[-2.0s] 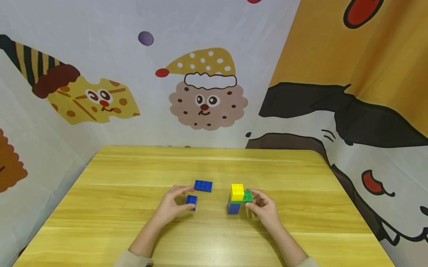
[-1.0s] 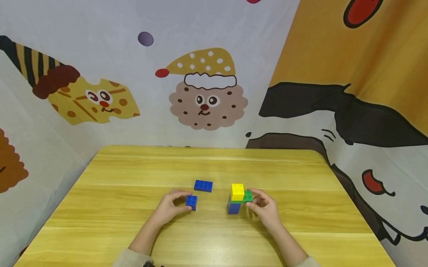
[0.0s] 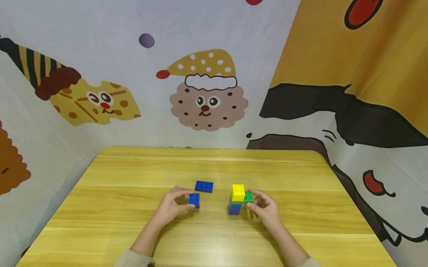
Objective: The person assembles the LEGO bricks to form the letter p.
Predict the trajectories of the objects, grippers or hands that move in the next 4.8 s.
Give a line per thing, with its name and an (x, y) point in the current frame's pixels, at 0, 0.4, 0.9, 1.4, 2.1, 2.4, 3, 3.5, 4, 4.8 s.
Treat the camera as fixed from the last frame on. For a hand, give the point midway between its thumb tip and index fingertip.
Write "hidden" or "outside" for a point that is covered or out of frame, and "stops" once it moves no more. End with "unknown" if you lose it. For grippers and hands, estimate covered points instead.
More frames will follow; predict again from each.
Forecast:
blue square LEGO brick: (194, 200) (201, 196) (212, 191) (224, 187) (240, 185) (247, 185) (252, 188) (254, 191) (253, 192) (254, 194)
left hand: (196, 201) (203, 196) (213, 191) (226, 187) (241, 185) (249, 185) (255, 187) (255, 189) (256, 191) (256, 194)

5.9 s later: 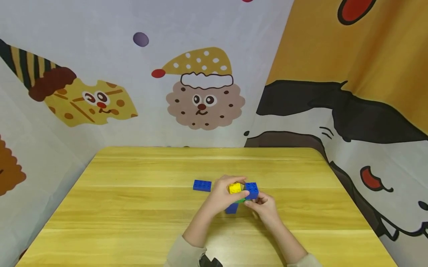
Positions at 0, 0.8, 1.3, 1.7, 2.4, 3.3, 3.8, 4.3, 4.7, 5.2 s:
long flat blue LEGO brick: (202, 185) (202, 185) (202, 185) (202, 185) (202, 185) (202, 187) (203, 184) (206, 179) (210, 178) (216, 178)
left hand: (250, 185) (221, 179) (206, 180) (200, 181) (198, 184) (199, 187) (199, 184) (203, 180) (207, 179) (213, 179)

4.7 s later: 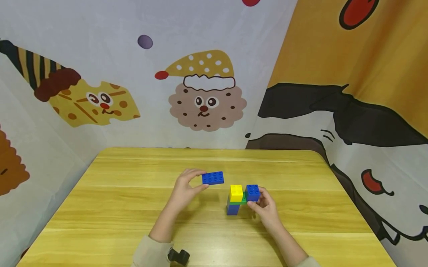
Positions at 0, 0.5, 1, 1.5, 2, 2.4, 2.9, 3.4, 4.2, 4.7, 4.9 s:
long flat blue LEGO brick: (213, 178) (219, 179) (228, 181) (236, 183) (241, 184) (242, 186) stops
left hand: (208, 180) (214, 180) (226, 181) (234, 184) (240, 185) (242, 187) (243, 189) (242, 189) (242, 189) (239, 192) (236, 192)

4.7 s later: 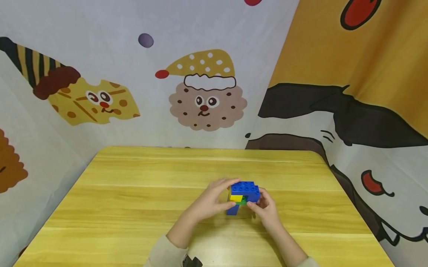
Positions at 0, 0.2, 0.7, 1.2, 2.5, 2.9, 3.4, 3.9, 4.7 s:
blue square LEGO brick: (253, 195) (253, 195) (253, 196) (254, 194) (243, 197) (242, 196) (242, 196) (241, 196) (240, 199)
long flat blue LEGO brick: (243, 188) (243, 188) (242, 188) (243, 184) (232, 185) (231, 185) (231, 186) (230, 188) (229, 190)
blue, green and yellow LEGO stack: (235, 203) (235, 203) (235, 204) (235, 205) (227, 211) stops
left hand: (240, 192) (236, 192) (233, 192) (234, 191) (223, 196) (223, 197) (223, 200) stops
right hand: (250, 196) (250, 196) (250, 197) (250, 197) (246, 200) (245, 200) (244, 200) stops

